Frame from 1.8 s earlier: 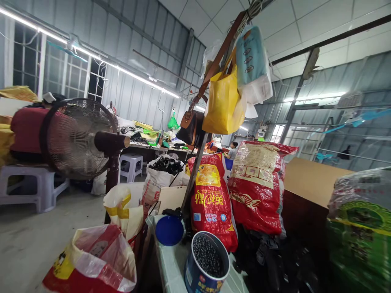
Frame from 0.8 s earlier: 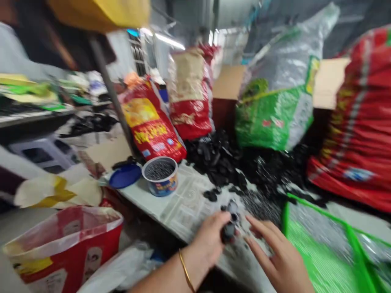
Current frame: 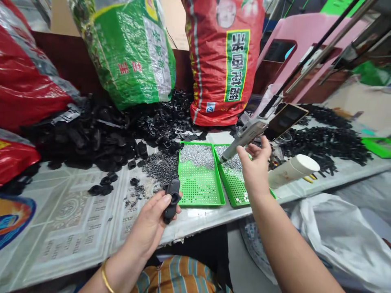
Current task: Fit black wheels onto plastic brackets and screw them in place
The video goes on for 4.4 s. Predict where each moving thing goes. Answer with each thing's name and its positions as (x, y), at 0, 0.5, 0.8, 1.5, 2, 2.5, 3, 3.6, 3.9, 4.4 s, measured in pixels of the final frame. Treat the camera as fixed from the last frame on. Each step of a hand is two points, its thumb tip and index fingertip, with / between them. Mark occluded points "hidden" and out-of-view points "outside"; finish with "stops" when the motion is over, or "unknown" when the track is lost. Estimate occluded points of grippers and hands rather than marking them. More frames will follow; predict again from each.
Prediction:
black plastic bracket assembly: (172, 200) (185, 197) stops
grey electric screwdriver: (246, 138) (278, 149) (277, 153) (272, 154) (260, 170) (248, 170) (246, 172) (246, 176) (245, 178) (247, 181)
left hand: (173, 195)/(178, 193) (187, 192)/(189, 193) (187, 190)/(190, 191) (188, 190)/(191, 192) (186, 189)/(187, 195) (186, 190)/(186, 197) (186, 190)/(187, 196) (188, 191)/(187, 196) (188, 191)/(187, 195) (184, 191)/(185, 198)
right hand: (237, 148)/(258, 137) (262, 150)/(259, 147) (269, 153)/(256, 149) (266, 153)/(254, 150) (311, 160)/(251, 153) (264, 170)/(225, 159) (258, 173)/(223, 160) (256, 175)/(223, 166) (254, 178)/(221, 168) (253, 186)/(219, 174)

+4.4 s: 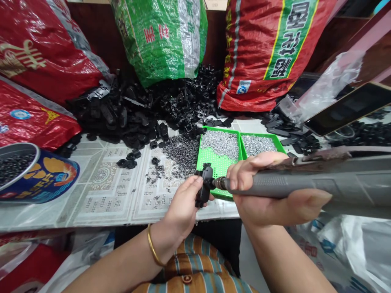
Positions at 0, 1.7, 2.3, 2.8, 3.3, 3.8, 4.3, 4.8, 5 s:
grey electric screwdriver: (309, 182) (329, 176) (280, 150) stops
black plastic bracket with wheels: hidden hidden hidden hidden hidden (137, 182) (137, 187) (124, 197) (120, 197)
left hand: (205, 178)/(205, 185) (129, 233)/(130, 236) (183, 179)/(193, 175) (154, 187)/(162, 185) (157, 147)/(165, 143) (143, 171)/(146, 174) (113, 187)/(117, 177) (118, 184)/(124, 187) (114, 181)/(124, 186)
right hand: (331, 192)/(263, 166) (306, 179)/(292, 163) (279, 167)/(308, 156) (191, 126)/(194, 125) (189, 132)/(189, 135) (160, 185)/(154, 166) (145, 194)/(147, 188) (162, 158)/(163, 156) (159, 161)/(159, 165)

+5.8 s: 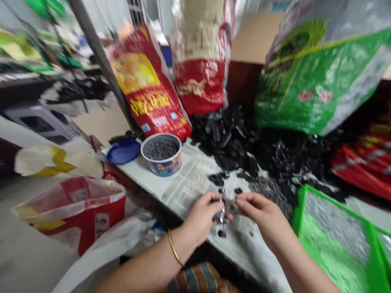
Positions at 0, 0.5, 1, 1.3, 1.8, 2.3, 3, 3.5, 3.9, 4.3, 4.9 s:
black plastic bracket with wheels: (222, 213) (230, 223) (232, 226) (232, 230) (234, 234) (232, 234) (229, 220) (226, 214) (226, 212) (234, 211) (235, 213)
left hand: (227, 210)/(223, 206) (233, 214)/(232, 210) (235, 218)/(234, 216) (239, 218)/(235, 218) (242, 222)/(237, 221) (239, 224)/(235, 222) (233, 213)/(229, 208) (232, 215)/(230, 215) (233, 213)/(232, 213) (247, 221)/(244, 212) (249, 226)/(244, 219)
right hand: (240, 206)/(239, 206) (240, 211)/(238, 211) (241, 214)/(241, 215) (242, 217)/(239, 216) (243, 222)/(241, 222) (241, 224)/(239, 222) (232, 231)/(234, 234) (262, 203)/(260, 204) (263, 203)/(261, 205) (249, 226)/(243, 211) (252, 233)/(242, 211)

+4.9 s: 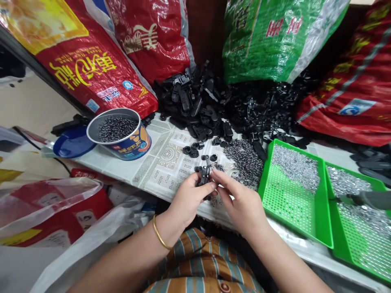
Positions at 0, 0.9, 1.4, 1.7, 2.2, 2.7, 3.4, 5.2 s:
black plastic bracket with wheels: (205, 175) (208, 173) (208, 172) (209, 172) (209, 174) (217, 181) (238, 195) hidden
left hand: (217, 183)/(214, 178) (211, 178)/(214, 175) (212, 180)/(213, 176) (217, 184)/(218, 179) (216, 185)/(217, 179) (218, 186)/(217, 178) (203, 131)/(208, 134) (206, 180)/(201, 172)
right hand: (221, 188)/(211, 171) (216, 181)/(217, 188) (215, 180)/(217, 186) (216, 184)/(218, 188) (217, 185)/(219, 189) (221, 172)/(214, 169) (232, 186)/(229, 183) unknown

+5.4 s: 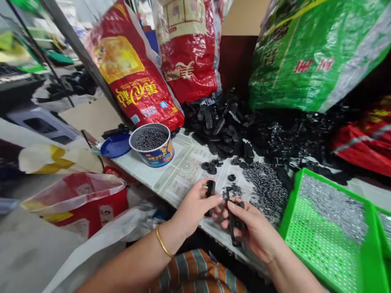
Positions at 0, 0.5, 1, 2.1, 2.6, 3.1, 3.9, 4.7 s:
black plastic bracket with wheels: (233, 218) (234, 211) (240, 214) (237, 212) (238, 212) (235, 211) (230, 202) (225, 194)
black plastic housing shell: (210, 195) (213, 196) (215, 197) (223, 205) (224, 204) (223, 204) (221, 197) (215, 186)
left hand: (220, 195)/(215, 183) (217, 196)/(217, 191) (222, 198)/(221, 192) (228, 203)/(228, 197) (229, 204)/(230, 195) (228, 198)/(231, 194) (226, 195)/(231, 191) (227, 198)/(216, 171)
right hand: (225, 201)/(223, 205) (226, 196)/(222, 199) (234, 199)/(230, 201) (231, 195)/(228, 200) (230, 196)/(229, 202) (229, 197)/(228, 197) (226, 198)/(232, 196) (225, 205)/(233, 206)

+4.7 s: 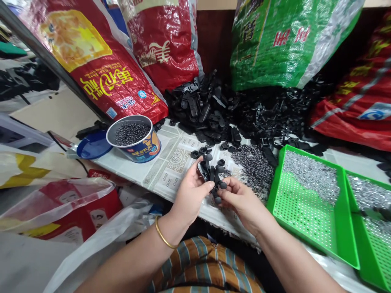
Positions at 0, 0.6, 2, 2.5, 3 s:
black plastic bracket with wheels: (214, 179) (214, 179) (216, 190) (206, 188) (213, 182)
black plastic housing shell: (203, 173) (203, 173) (210, 180) (200, 180) (207, 174)
left hand: (216, 183)/(204, 158) (217, 184)/(201, 157) (219, 188)/(211, 167) (212, 182)/(200, 170) (220, 180)/(210, 166)
right hand: (215, 189)/(223, 189) (219, 191)/(225, 191) (211, 181)/(210, 179) (273, 152)/(269, 148) (233, 181)/(229, 171)

